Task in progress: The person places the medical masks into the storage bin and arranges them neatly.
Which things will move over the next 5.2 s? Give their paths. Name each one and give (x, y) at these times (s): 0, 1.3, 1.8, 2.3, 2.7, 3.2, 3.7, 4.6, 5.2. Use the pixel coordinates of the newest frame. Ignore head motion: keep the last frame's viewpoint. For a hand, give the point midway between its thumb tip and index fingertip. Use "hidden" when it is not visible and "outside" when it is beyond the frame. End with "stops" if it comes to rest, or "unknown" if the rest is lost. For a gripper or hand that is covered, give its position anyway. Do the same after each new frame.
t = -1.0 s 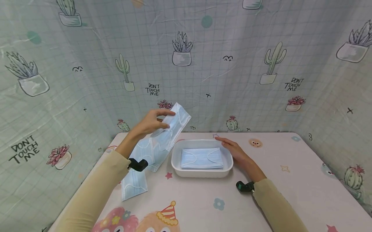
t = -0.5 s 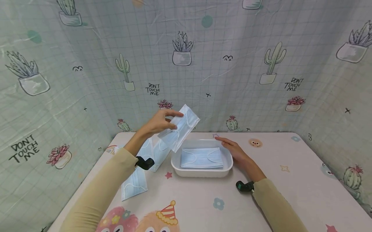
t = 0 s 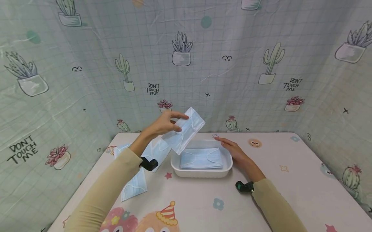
light blue medical mask: (184, 131) (194, 140) (198, 146) (200, 152) (202, 154) stops
left hand: (183, 125) (194, 135) (198, 140) (201, 147) (203, 148) (202, 151) (201, 149) stops

